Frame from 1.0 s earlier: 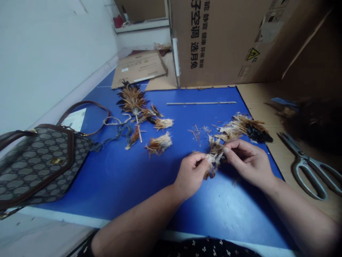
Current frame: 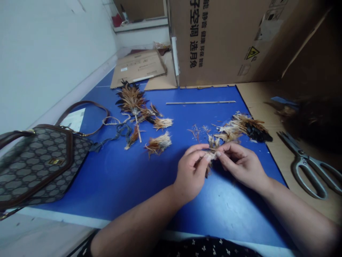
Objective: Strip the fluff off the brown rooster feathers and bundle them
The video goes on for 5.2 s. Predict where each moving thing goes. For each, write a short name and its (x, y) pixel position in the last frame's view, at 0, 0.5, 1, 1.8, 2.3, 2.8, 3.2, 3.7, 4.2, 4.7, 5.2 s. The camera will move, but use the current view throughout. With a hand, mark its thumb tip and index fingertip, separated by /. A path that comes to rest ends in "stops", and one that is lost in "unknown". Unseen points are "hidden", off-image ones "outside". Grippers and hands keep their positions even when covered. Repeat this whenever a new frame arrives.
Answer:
small bundle of brown feathers: (208, 161) (207, 168) (208, 167) (206, 166) (208, 167) (210, 170) (211, 166) (210, 164) (201, 153) (203, 155) (205, 156)
left hand: (209, 156)/(214, 161) (211, 156)/(212, 164) (212, 155)/(212, 164) (208, 153)/(210, 162) (211, 155)/(212, 166) (215, 158)/(214, 168) (216, 159)/(213, 170) (213, 156)/(214, 166) (200, 149)/(206, 151) (202, 150)/(208, 154) (204, 152)/(209, 154)
right hand: (217, 154)/(218, 155) (225, 145)/(230, 157) (219, 154)/(220, 155) (216, 159)/(214, 160) (217, 160)/(213, 157) (217, 159)/(216, 161) (218, 156)/(215, 154) (225, 147)/(219, 140) (228, 151)/(224, 151) (223, 147)/(219, 146) (221, 147)/(221, 149)

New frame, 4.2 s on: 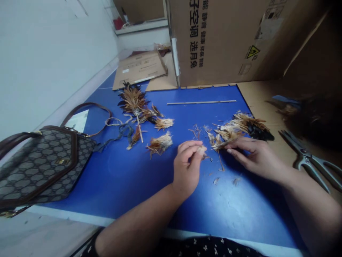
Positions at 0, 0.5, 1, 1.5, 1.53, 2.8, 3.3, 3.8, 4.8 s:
small bundle of brown feathers: (201, 153) (203, 154) (205, 155) (209, 158) (209, 158) (208, 159) (210, 159) (203, 156) (208, 167)
single fluffy rooster feather: (223, 146) (220, 146) (219, 149) (215, 161) (215, 161) (214, 162) (213, 161) hidden hidden
left hand: (201, 148)/(206, 151) (202, 150)/(208, 153) (205, 151)/(210, 153) (208, 153)/(214, 155) (209, 153)/(214, 155) (208, 154)/(213, 156) (209, 154)/(213, 157) (202, 150)/(206, 151) (213, 156)/(214, 164)
right hand: (229, 150)/(224, 150) (224, 146)/(220, 146) (222, 146)/(221, 148) (213, 156)/(212, 156) (212, 156)/(212, 156) (212, 160)/(212, 153) (212, 157)/(213, 153) (216, 151)/(218, 148) (215, 156)/(209, 152)

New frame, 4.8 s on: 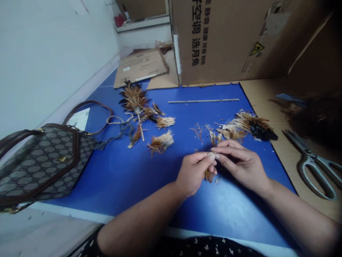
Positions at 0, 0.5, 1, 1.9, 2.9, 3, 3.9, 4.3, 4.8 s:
brown and black feather duster: (135, 100) (135, 100) (135, 100) (135, 100) (135, 100) (135, 100) (141, 91) (135, 40) outside
small bundle of brown feathers: (210, 166) (208, 164) (209, 166) (217, 182) hidden hidden hidden hidden hidden
left hand: (215, 155)/(216, 164) (212, 154)/(213, 163) (213, 154)/(214, 163) (228, 171)/(223, 176) (151, 122)/(157, 119) (142, 124)/(146, 122) (140, 121)/(143, 123) (145, 119)/(148, 116) (164, 132)/(170, 130)
right hand: (217, 155)/(211, 151) (219, 156)/(211, 146) (219, 160)/(210, 149) (229, 170)/(222, 171) (229, 158)/(219, 151) (226, 160)/(217, 154) (224, 161)/(215, 158) stops

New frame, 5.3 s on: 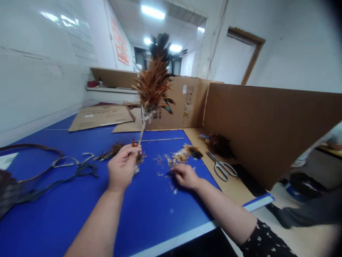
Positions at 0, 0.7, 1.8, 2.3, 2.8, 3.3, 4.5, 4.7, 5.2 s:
brown and black feather duster: (154, 84) hidden (219, 108) (226, 58) outside outside (187, 67) stops
right hand: (176, 174)/(170, 173) (175, 175)/(170, 174) (172, 141)/(169, 144) (202, 117)/(197, 117) (225, 86)/(219, 89) (212, 100)/(205, 104) (184, 139)/(179, 138) stops

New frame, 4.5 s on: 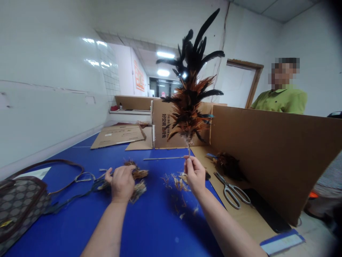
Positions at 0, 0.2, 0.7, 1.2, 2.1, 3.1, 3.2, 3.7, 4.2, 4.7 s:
brown and black feather duster: (190, 99) (189, 99) (188, 97) (183, 115) (152, 133) (107, 150) (107, 151) (110, 162) stops
left hand: (129, 171)/(135, 169) (129, 170)/(135, 169) (130, 171)/(136, 169) (135, 171)/(141, 170) (169, 181)/(173, 182) (88, 182)/(89, 184) (89, 185)/(88, 188) (92, 181)/(94, 181) (111, 182)/(112, 187) (149, 169)/(151, 170)
right hand: (188, 159)/(184, 158) (187, 159)/(183, 159) (186, 159)/(182, 159) (183, 166)/(179, 164) (169, 182)/(168, 185) (161, 191)/(156, 191) (160, 191)/(155, 192) (159, 192)/(155, 194) (159, 193)/(154, 196) (161, 190)/(156, 192)

